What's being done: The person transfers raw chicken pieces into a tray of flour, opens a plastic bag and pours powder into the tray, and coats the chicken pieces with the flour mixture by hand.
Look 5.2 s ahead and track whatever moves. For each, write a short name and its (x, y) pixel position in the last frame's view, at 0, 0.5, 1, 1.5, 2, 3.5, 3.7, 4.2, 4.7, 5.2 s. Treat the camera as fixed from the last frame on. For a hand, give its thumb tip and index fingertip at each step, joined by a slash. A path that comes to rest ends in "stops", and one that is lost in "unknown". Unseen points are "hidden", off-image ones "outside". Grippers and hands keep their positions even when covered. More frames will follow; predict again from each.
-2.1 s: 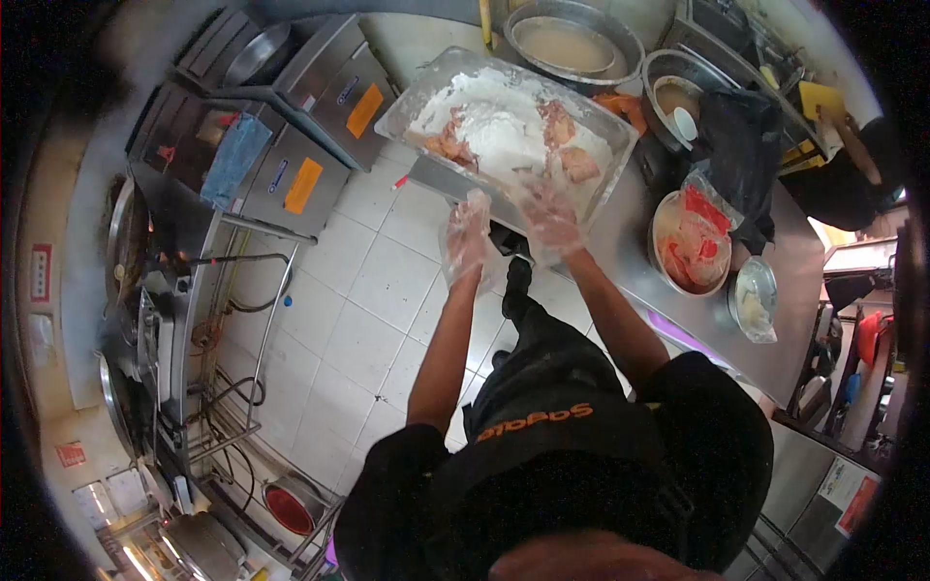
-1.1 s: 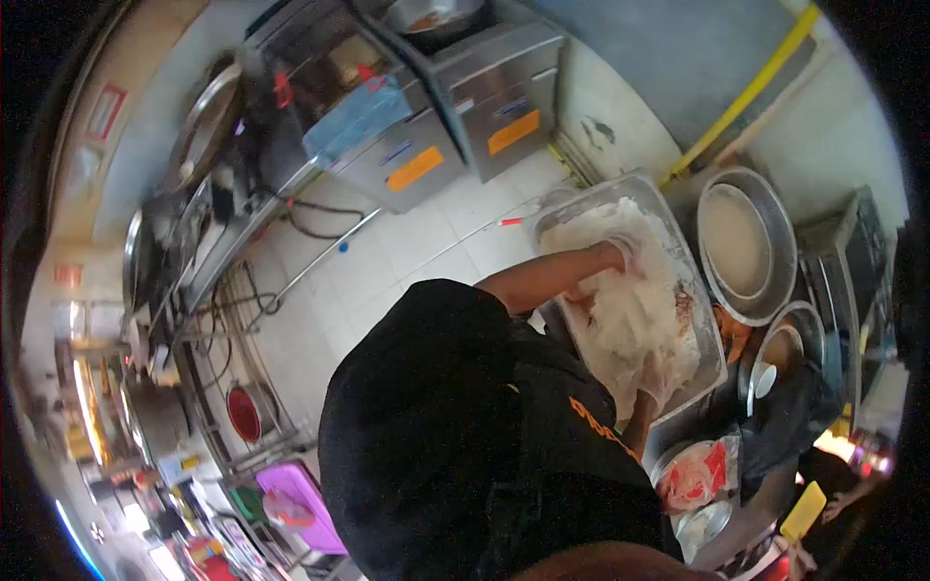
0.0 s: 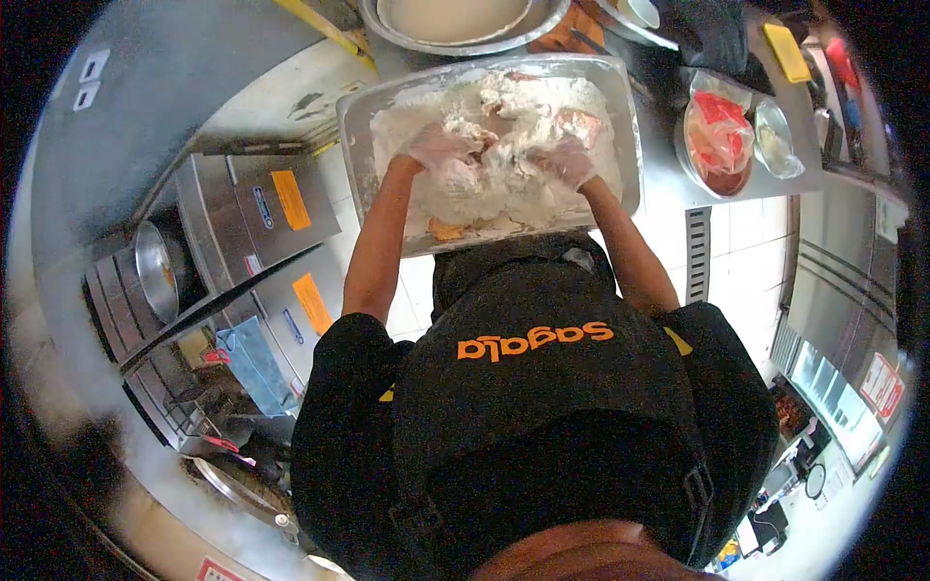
raw chicken pieces: (501, 142) (509, 134) (526, 135) (525, 131) (526, 128) (511, 130) (516, 133) (526, 115) stops
left hand: (461, 153)/(469, 145) (472, 104)/(470, 102) (504, 119)/(505, 107) (494, 110)/(496, 101) (496, 119)/(500, 113) (474, 182)/(471, 170) (486, 182)/(483, 156) (476, 147)/(467, 119) (487, 127)/(485, 113) (504, 140)/(493, 116)
right hand: (544, 158)/(531, 151) (554, 140)/(557, 122) (550, 143)/(539, 139) (547, 148)/(546, 116) (541, 159)/(533, 147) (518, 191)/(507, 173) (502, 188)/(496, 160) (539, 175)/(528, 147) (525, 148)/(516, 137) (548, 136)/(553, 117)

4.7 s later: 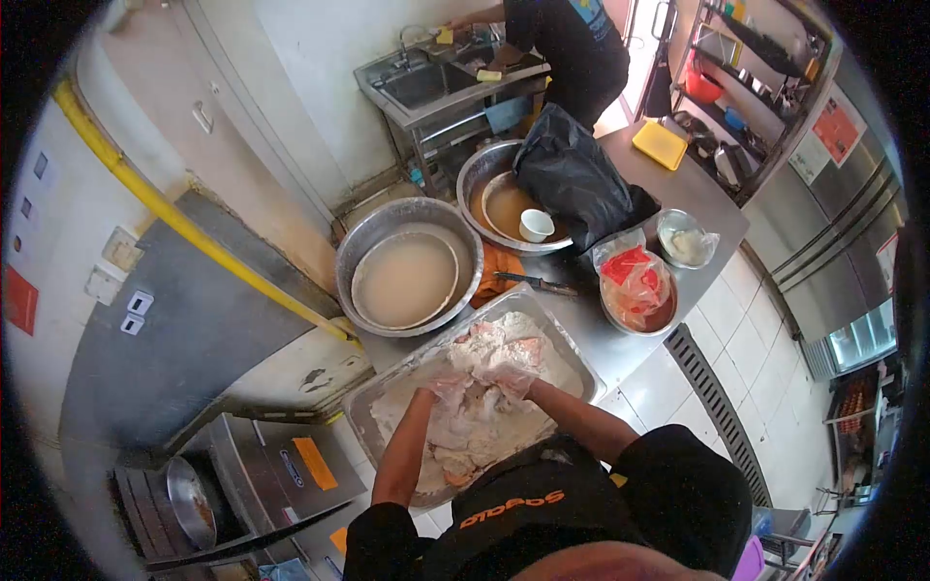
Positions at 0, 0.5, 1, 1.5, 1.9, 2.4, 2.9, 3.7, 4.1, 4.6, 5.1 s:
raw chicken pieces: (491, 360) (483, 364) (487, 365) (491, 364) (489, 377) (481, 373) (485, 384) (495, 370) (483, 383) (484, 374) (469, 385)
left hand: (460, 381)/(456, 368) (469, 390)/(458, 374) (468, 362)/(467, 352) (474, 366)/(480, 356) (465, 380)/(464, 374) (457, 375)/(453, 366) (458, 383)/(456, 385) (481, 379)/(479, 379) (452, 384)/(448, 367) (477, 407)/(469, 401) (444, 407)/(442, 401)
right hand: (490, 388)/(482, 381) (503, 373)/(502, 355) (517, 353)/(515, 336) (512, 375)/(498, 360) (510, 360)/(506, 340) (490, 344)/(482, 350) (505, 359)/(502, 352) (500, 388)/(498, 377) (517, 369)/(510, 356) (498, 406)/(485, 391) (500, 387)/(488, 364)

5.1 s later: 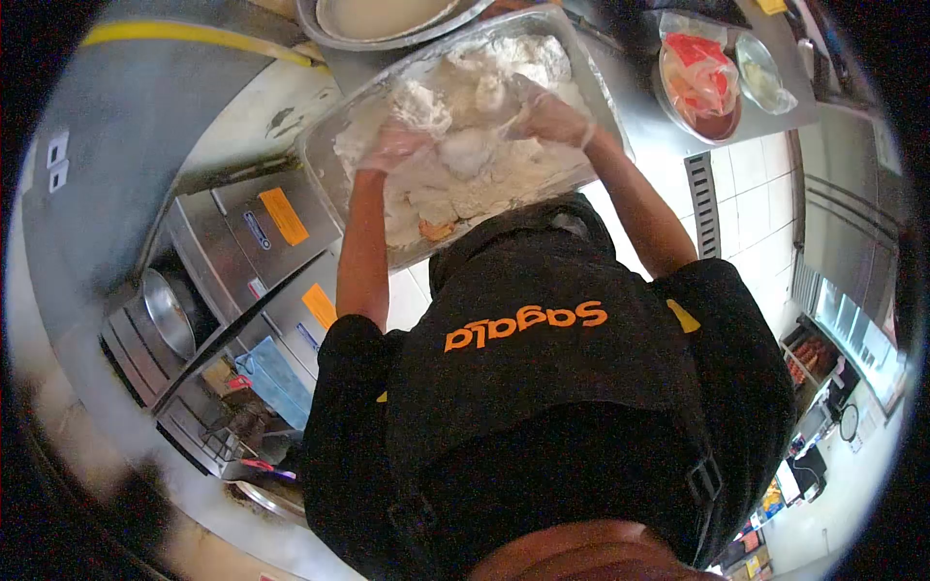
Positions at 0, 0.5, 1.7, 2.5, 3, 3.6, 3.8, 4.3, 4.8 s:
raw chicken pieces: (465, 116) (457, 135) (452, 149) (437, 143) (457, 125) (440, 142) (441, 137) (452, 132) (446, 138)
left hand: (428, 142)/(426, 134) (434, 180)/(430, 170) (426, 183)/(430, 167) (396, 183)/(395, 161) (434, 177)/(442, 164) (415, 170)/(405, 149) (408, 201)/(401, 186) (453, 179)/(453, 165) (402, 163)/(393, 136)
right hand: (510, 126)/(498, 92) (484, 157)/(469, 150) (494, 171)/(476, 153) (480, 146)/(473, 121) (478, 176)/(459, 159) (477, 159)/(473, 123) (486, 150)/(486, 133) (475, 189)/(462, 165) (515, 124)/(511, 111)

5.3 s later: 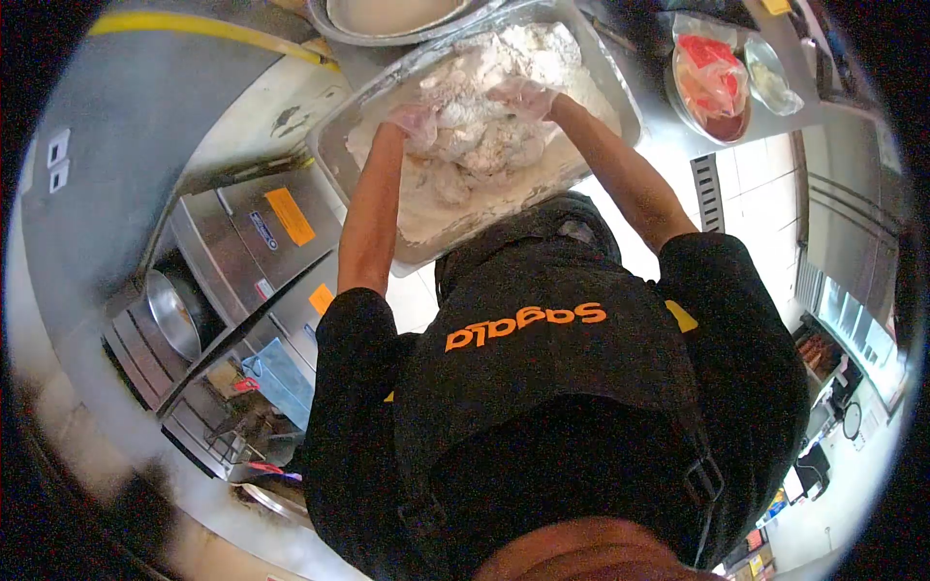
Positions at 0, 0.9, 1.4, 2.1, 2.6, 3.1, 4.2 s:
raw chicken pieces: (474, 123) (483, 121) (490, 112) (481, 117) (479, 112) (496, 106) (474, 122)
left hand: (437, 126)/(449, 103) (456, 163)/(455, 136) (468, 120)/(459, 100) (421, 117)/(427, 91) (438, 70)/(454, 67) (482, 143)/(467, 108) (410, 139)/(403, 137)
right hand: (500, 111)/(484, 99) (533, 158)/(537, 117) (511, 120)/(526, 96) (557, 79)/(548, 62) (515, 73)/(496, 61) (524, 118)/(512, 94) (561, 91)/(554, 80)

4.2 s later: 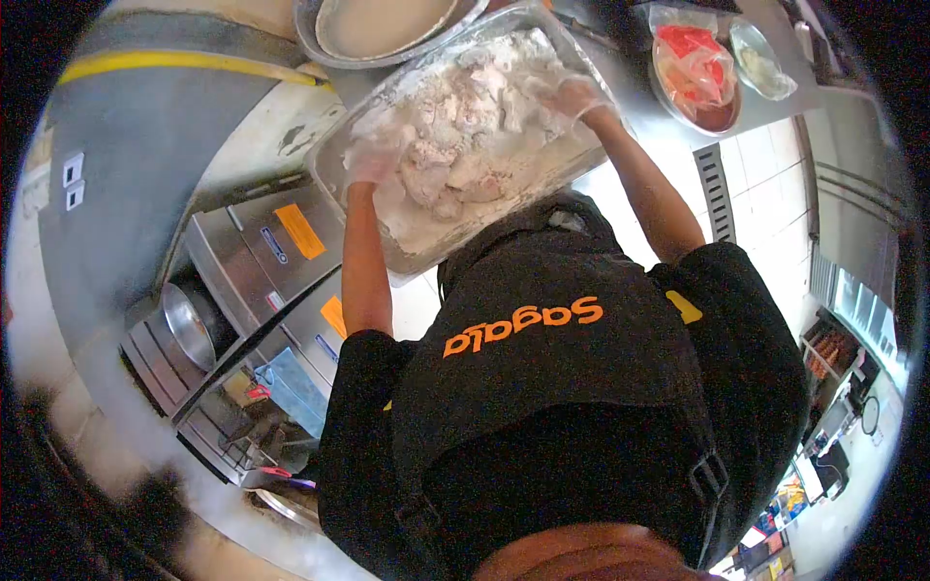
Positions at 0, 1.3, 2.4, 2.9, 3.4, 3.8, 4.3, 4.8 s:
raw chicken pieces: (458, 134) (451, 145) (448, 150) (466, 149) (459, 133) stops
left hand: (399, 154)/(394, 152) (403, 161)/(388, 139) (422, 177)/(421, 156) (444, 201)/(453, 189) (451, 168)/(438, 144) (407, 168)/(397, 154) (427, 155)/(434, 137) (388, 154)/(385, 141)
right hand: (538, 96)/(532, 86) (509, 121)/(507, 107) (483, 140)/(481, 122) (489, 178)/(470, 171) (508, 144)/(502, 125) (550, 113)/(532, 98) (498, 129)/(484, 123) (501, 72)/(499, 58)

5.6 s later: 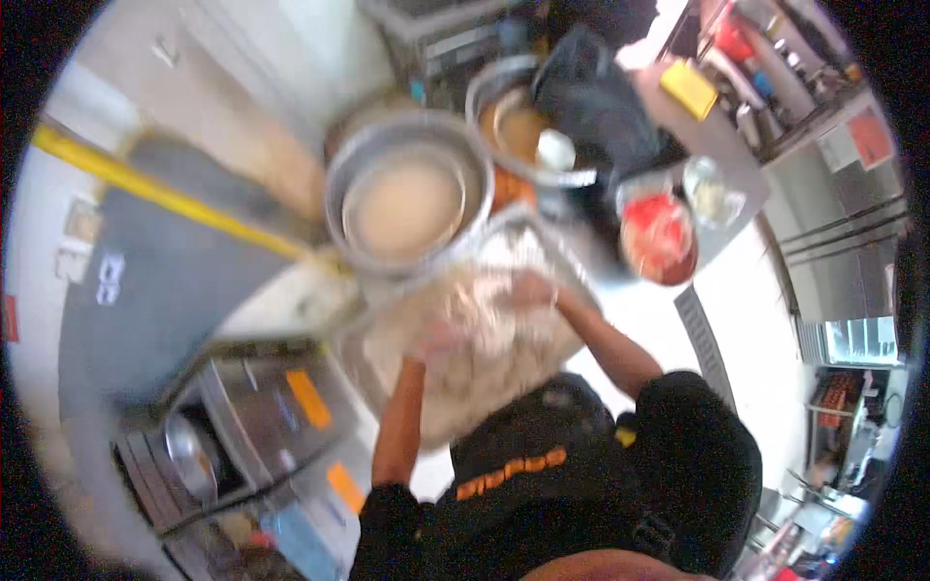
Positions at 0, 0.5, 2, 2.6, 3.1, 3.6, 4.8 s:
raw chicken pieces: (482, 317) (485, 318) (475, 287) (487, 320) (473, 361) (484, 340) (484, 340)
left hand: (467, 315)/(457, 283) (475, 313)/(469, 291) (473, 332)/(459, 334) (451, 342)/(438, 330) (448, 404)/(456, 385) (442, 467)/(434, 444) (416, 385)/(400, 383)
right hand: (506, 289)/(497, 267) (500, 270)/(505, 248) (500, 262)/(490, 252) (514, 294)/(511, 287) (454, 351)/(452, 344) (403, 365)/(400, 356) (521, 409)/(498, 399)

